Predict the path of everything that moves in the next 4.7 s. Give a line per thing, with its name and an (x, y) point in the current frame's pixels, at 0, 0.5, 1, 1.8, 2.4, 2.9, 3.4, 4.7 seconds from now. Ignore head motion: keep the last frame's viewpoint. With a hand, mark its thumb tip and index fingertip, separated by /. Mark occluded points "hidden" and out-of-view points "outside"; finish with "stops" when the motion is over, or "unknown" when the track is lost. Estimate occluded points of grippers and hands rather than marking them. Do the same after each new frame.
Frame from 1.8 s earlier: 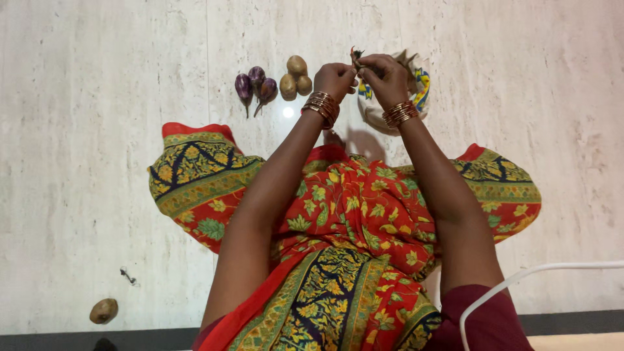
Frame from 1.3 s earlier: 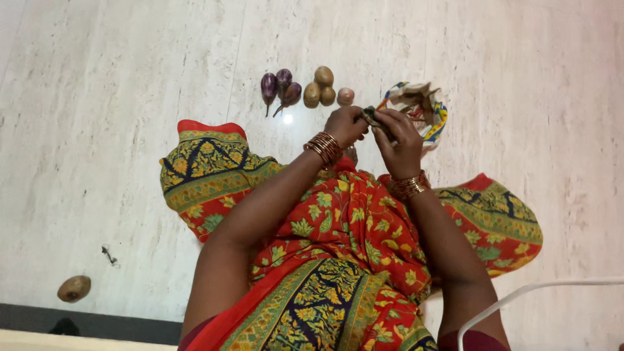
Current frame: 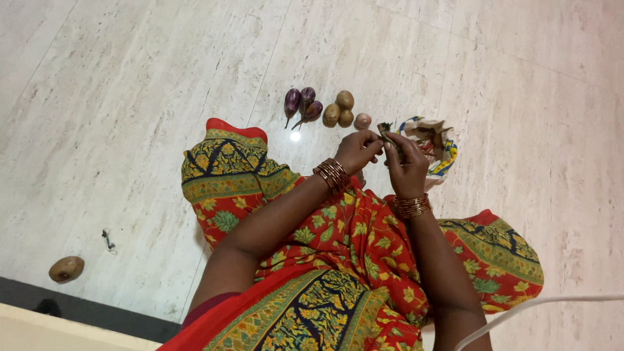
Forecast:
red chili pepper: hidden (387, 127) (379, 128) (372, 121) (374, 123) (380, 120) stops
left hand: (381, 144)/(380, 146) (374, 145)/(371, 145) (372, 137)/(370, 136) (369, 127)/(363, 125) (371, 127)/(366, 124) (366, 122)/(360, 124) (366, 123)/(363, 124) (369, 121)/(365, 123)
right hand: (388, 145)/(389, 135) (378, 149)/(380, 139) (394, 136)/(395, 126) (386, 131)/(386, 123) (387, 131)/(388, 123) (382, 135)/(383, 124) (379, 135)/(381, 125) (385, 135)/(382, 124)

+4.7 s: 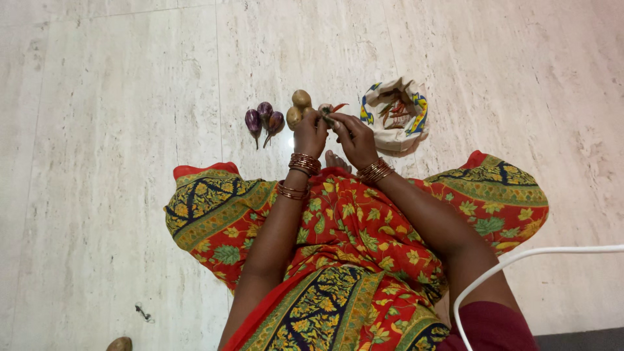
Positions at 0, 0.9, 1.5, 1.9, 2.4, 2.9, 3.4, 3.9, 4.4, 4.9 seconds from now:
dark green vegetable stalk: (328, 117) (325, 109) (323, 116) (338, 107) (346, 103) (334, 117) (339, 114) (352, 107) (334, 120) (336, 119)
left hand: (325, 116)/(324, 118) (321, 111)/(321, 113) (321, 112)/(318, 111) (329, 115)/(326, 114) (332, 118)/(328, 115) (331, 116)/(326, 113) (335, 121)/(332, 119) stops
right hand: (337, 124)/(332, 115) (334, 119)/(331, 108) (331, 125)/(327, 115) (345, 114)/(341, 106) (352, 110)/(348, 103) (343, 121)/(339, 114) (347, 119)/(343, 112) (362, 110)/(358, 103) (342, 127)/(341, 118) (344, 125)/(341, 117)

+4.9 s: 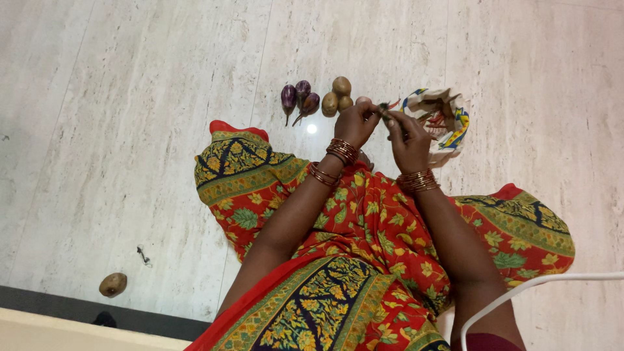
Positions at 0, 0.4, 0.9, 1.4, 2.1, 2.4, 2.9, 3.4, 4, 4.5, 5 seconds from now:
dark green vegetable stalk: (385, 112) (399, 104) (379, 115) (387, 111) (387, 111) (385, 112) (382, 114) (399, 106) (398, 107) (383, 112) (383, 114)
right hand: (391, 121)/(391, 112) (405, 113)/(404, 103) (384, 124)/(384, 114) (392, 120)/(392, 110) (392, 121)/(393, 110) (390, 121)/(391, 110) (388, 125)/(389, 114) (402, 116)/(403, 106) (401, 116)/(401, 106) (388, 123)/(390, 111) (389, 124)/(389, 113)

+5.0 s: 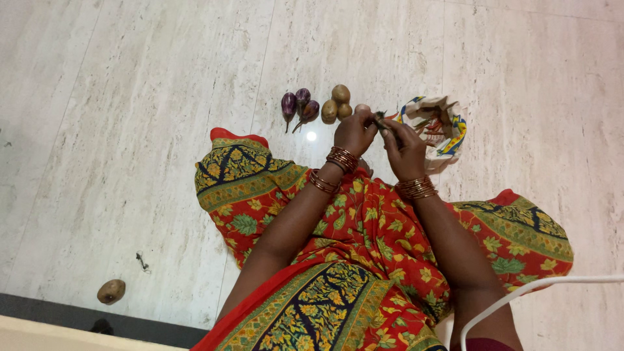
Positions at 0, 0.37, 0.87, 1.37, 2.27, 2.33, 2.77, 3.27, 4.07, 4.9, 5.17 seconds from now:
red chili pepper: (391, 116) (385, 119) (391, 115) (393, 117) (392, 117) (393, 117) (378, 120) (385, 125) (384, 105) (383, 111) (383, 115)
dark green vegetable stalk: (380, 121) (394, 113) (379, 119) (383, 120) (379, 121) (382, 119) (386, 118) (392, 115) (380, 119) (389, 114) (394, 112)
left hand: (379, 121)/(374, 121) (381, 122)/(378, 122) (377, 122)/(372, 120) (380, 122)/(375, 120) (378, 122)/(373, 122) (379, 122)/(375, 122) (377, 121)/(371, 121) (385, 123)/(382, 132) (372, 117)/(376, 116) (377, 124)/(380, 118) (377, 123)/(380, 120)
right hand: (386, 131)/(386, 120) (396, 122)/(398, 112) (385, 130)/(386, 118) (388, 129)/(390, 118) (383, 132)/(385, 120) (387, 129)/(389, 118) (390, 127)/(392, 117) (396, 124)/(396, 114) (385, 130)/(385, 120) (392, 125)/(394, 114) (396, 123)/(398, 112)

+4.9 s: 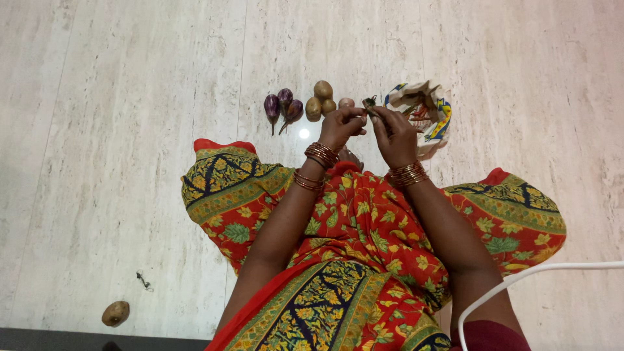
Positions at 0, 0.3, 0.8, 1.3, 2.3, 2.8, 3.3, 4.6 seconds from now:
red chili pepper: (367, 105) (368, 110) (364, 114) (361, 101) (368, 116) (363, 104) (357, 103) (359, 116)
dark green vegetable stalk: (371, 108) (376, 106) (370, 111) (358, 119) (376, 109) (363, 118) (360, 119) (369, 112)
left hand: (362, 119)/(364, 113) (362, 118)/(365, 115) (361, 120)/(365, 116) (351, 113)/(356, 111) (362, 122)/(365, 118) (353, 117)/(357, 116) (349, 113)/(353, 111) (353, 124)/(357, 118)
right hand: (375, 119)/(376, 108) (379, 116)/(379, 105) (374, 120)/(375, 110) (361, 130)/(361, 118) (378, 119)/(379, 108) (366, 128)/(367, 116) (362, 132)/(363, 119) (372, 123)/(372, 111)

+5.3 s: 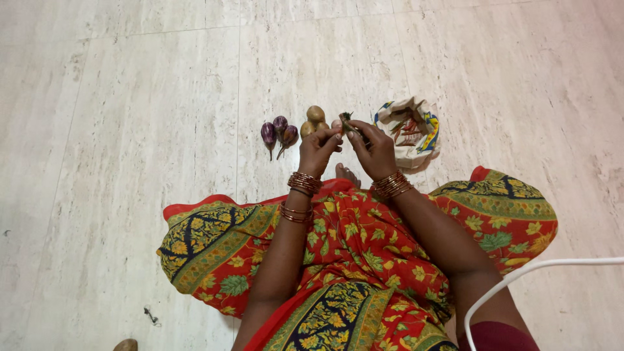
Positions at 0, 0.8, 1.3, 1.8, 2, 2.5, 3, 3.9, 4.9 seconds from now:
red chili pepper: (342, 130) (343, 127) (350, 118) (345, 120) (349, 118) (343, 119) (351, 127) (353, 121) (347, 119)
dark green vegetable stalk: (347, 123) (348, 120) (342, 125) (335, 136) (340, 129) (341, 134) (354, 121) (348, 128) (342, 130)
right hand: (351, 135)/(351, 122) (352, 128)/(352, 116) (348, 136)/(348, 123) (340, 147)/(339, 135) (345, 139)/(345, 127) (344, 145)/(343, 134) (357, 131)/(356, 123) (350, 138)/(350, 130) (346, 140)/(346, 130)

